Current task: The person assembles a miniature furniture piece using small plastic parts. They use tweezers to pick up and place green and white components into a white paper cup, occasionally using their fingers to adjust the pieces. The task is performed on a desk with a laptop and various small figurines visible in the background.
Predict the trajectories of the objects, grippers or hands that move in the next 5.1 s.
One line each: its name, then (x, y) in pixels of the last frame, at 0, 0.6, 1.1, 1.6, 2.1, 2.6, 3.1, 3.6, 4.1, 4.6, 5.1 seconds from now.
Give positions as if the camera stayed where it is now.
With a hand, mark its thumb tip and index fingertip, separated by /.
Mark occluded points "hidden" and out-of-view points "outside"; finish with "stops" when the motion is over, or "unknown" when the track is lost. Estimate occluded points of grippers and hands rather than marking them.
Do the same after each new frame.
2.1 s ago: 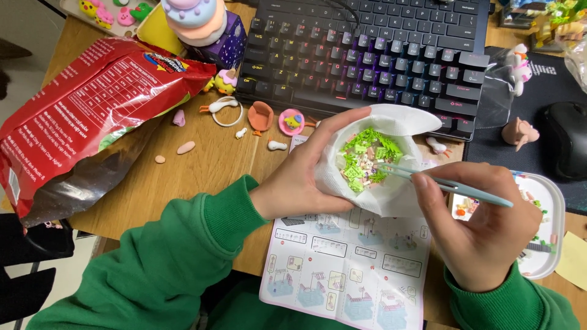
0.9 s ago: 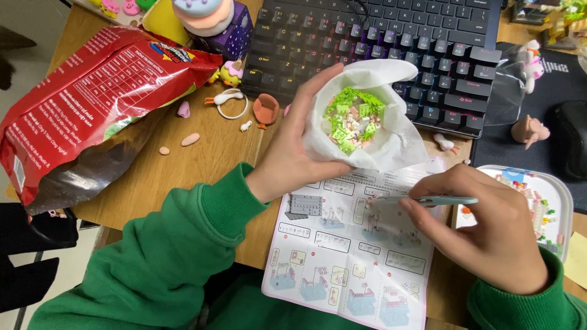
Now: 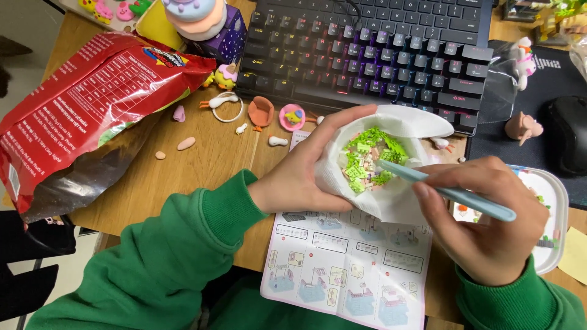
light blue tweezers: (445, 189) (447, 184) (452, 184) (453, 183) (439, 187) (462, 206) (432, 214) (463, 197) (464, 194) (460, 189) (454, 186)
right hand: (420, 184)/(436, 182) (418, 179)/(436, 174) (425, 178)/(446, 172) (426, 178)/(449, 172) (411, 185)/(428, 180) (429, 200)/(445, 193) (406, 207)/(418, 197) (430, 180)/(439, 183) (429, 178)/(441, 184) (432, 172)/(445, 178) (425, 172)/(440, 176)

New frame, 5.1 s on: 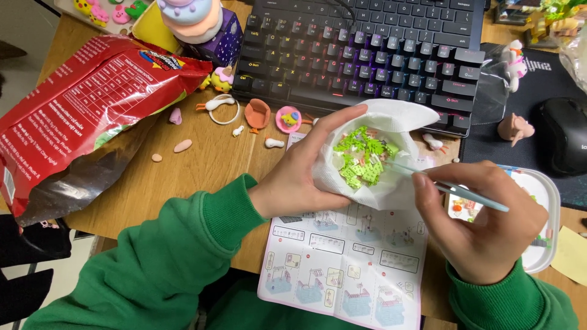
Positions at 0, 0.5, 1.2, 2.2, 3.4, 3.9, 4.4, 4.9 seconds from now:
white paper-lined cup of small bricks: (369, 156) (367, 151) (367, 151) (333, 104) (337, 103) (357, 134) (375, 165) (373, 164)
light blue tweezers: (448, 186) (450, 183) (441, 183) (415, 193) (490, 178) (547, 174) (450, 192) (462, 186)
left hand: (355, 199)/(361, 110) (355, 197)/(359, 106) (355, 196)/(359, 108) (335, 152)/(305, 59) (335, 151)/(307, 57) (342, 184)/(338, 82) (356, 207)/(368, 116) (355, 204)/(367, 114)
right hand: (419, 172)/(433, 176) (421, 170)/(439, 173) (414, 171)/(428, 173) (402, 197)/(406, 194) (476, 169)/(502, 166) (565, 174)/(577, 174) (425, 186)/(443, 183) (437, 177)/(466, 172)

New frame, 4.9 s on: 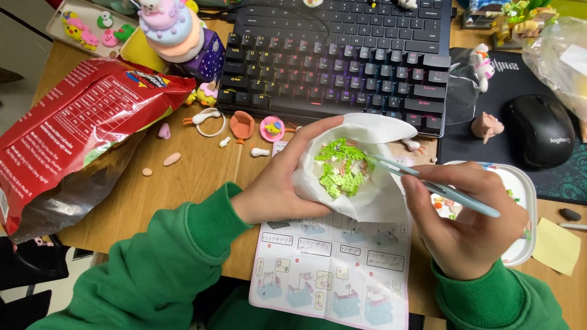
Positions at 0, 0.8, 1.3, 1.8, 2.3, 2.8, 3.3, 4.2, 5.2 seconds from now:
white paper-lined cup of small bricks: (349, 168) (349, 167) (322, 131) (305, 111) (308, 114) (322, 132) (341, 165) (345, 171) (346, 170)
light blue tweezers: (431, 184) (419, 179) (439, 192) (399, 189) (401, 190) (446, 182) (426, 194) (433, 194) (458, 172)
left hand: (335, 207)/(339, 121) (334, 207)/(340, 123) (322, 175)/(298, 88) (311, 154)/(272, 72) (316, 158)/(279, 75) (325, 175)/(301, 88) (328, 206)/(331, 115) (332, 211)/(338, 125) (330, 209)/(339, 123)
right hand: (408, 178)/(433, 171) (397, 172)/(414, 168) (415, 181)/(432, 183) (384, 188)/(393, 186) (385, 189)/(394, 187) (431, 173)/(441, 170) (405, 188)/(414, 183) (408, 184)/(419, 181) (454, 160)/(461, 165)

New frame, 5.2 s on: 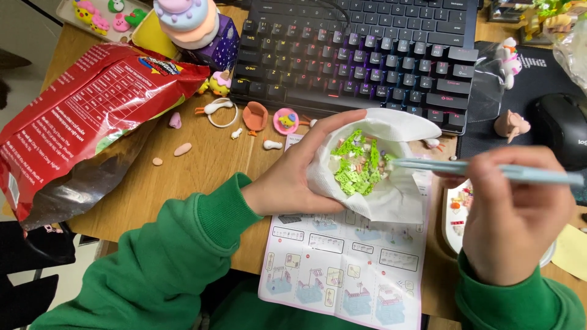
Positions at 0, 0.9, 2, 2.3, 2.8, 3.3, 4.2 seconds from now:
white paper-lined cup of small bricks: (367, 164) (356, 141) (294, 95) (296, 93) (284, 90) (216, 143) (203, 178)
light blue tweezers: (484, 171) outside outside outside outside (582, 226) (563, 235)
left hand: (348, 204)/(362, 114) (346, 186)/(341, 93) (300, 148)/(291, 86) (297, 149)/(291, 69) (292, 147)/(279, 73) (239, 179)/(222, 126) (219, 215)/(171, 150)
right hand: (481, 158)/(488, 162) outside outside outside outside (559, 224)/(559, 209) (550, 236)/(541, 219)

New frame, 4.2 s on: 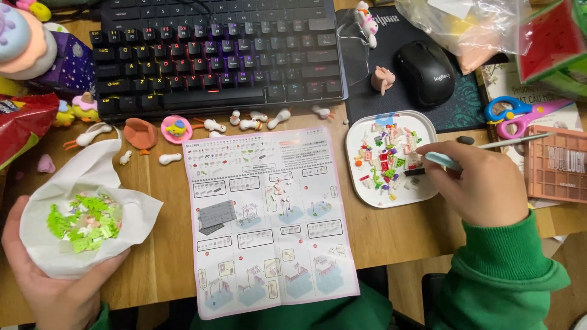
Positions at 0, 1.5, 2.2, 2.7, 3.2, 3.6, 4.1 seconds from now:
white paper-lined cup of small bricks: (84, 218) (80, 221) (92, 216) (98, 219) (108, 230) (105, 231) (108, 227)
light blue tweezers: (442, 160) (377, 179) (299, 198) (417, 161) (447, 165) (454, 168) (449, 187)
left hand: (123, 251)/(22, 200) (115, 251)/(14, 201) (128, 250)/(40, 196) (129, 254)/(46, 198) (138, 262)/(67, 202) (133, 262)/(56, 210) (137, 255)/(60, 209)
right hand: (433, 164)/(425, 153) (358, 184)/(364, 173) (288, 200)/(286, 192) (390, 153)/(388, 147) (435, 167)/(430, 153) (442, 170)/(436, 155) (434, 190)/(428, 175)

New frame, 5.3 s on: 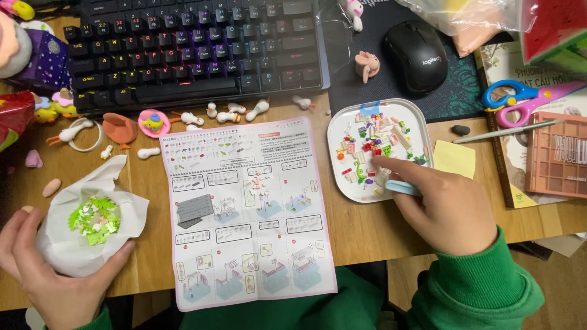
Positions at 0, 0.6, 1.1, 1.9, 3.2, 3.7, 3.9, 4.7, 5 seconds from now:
white paper-lined cup of small bricks: (92, 222) (97, 216) (72, 227) (63, 205) (99, 197) (109, 194) (113, 189) (111, 190) (115, 193)
light blue tweezers: (404, 188) (403, 180) (400, 174) (428, 58) (424, 63) (438, 66) stops
left hand: (130, 242)/(37, 211) (134, 241)/(45, 203) (114, 252)/(8, 221) (102, 244)/(9, 180) (123, 243)/(63, 147) (130, 240)/(73, 149) (135, 235)/(73, 148) (133, 237)/(77, 147) (133, 244)/(80, 147)
right hand: (404, 192)/(380, 160) (399, 187)/(392, 139) (397, 179)/(381, 142) (408, 62)/(424, 27) (411, 64)/(415, 33) (425, 69)/(432, 37) stops

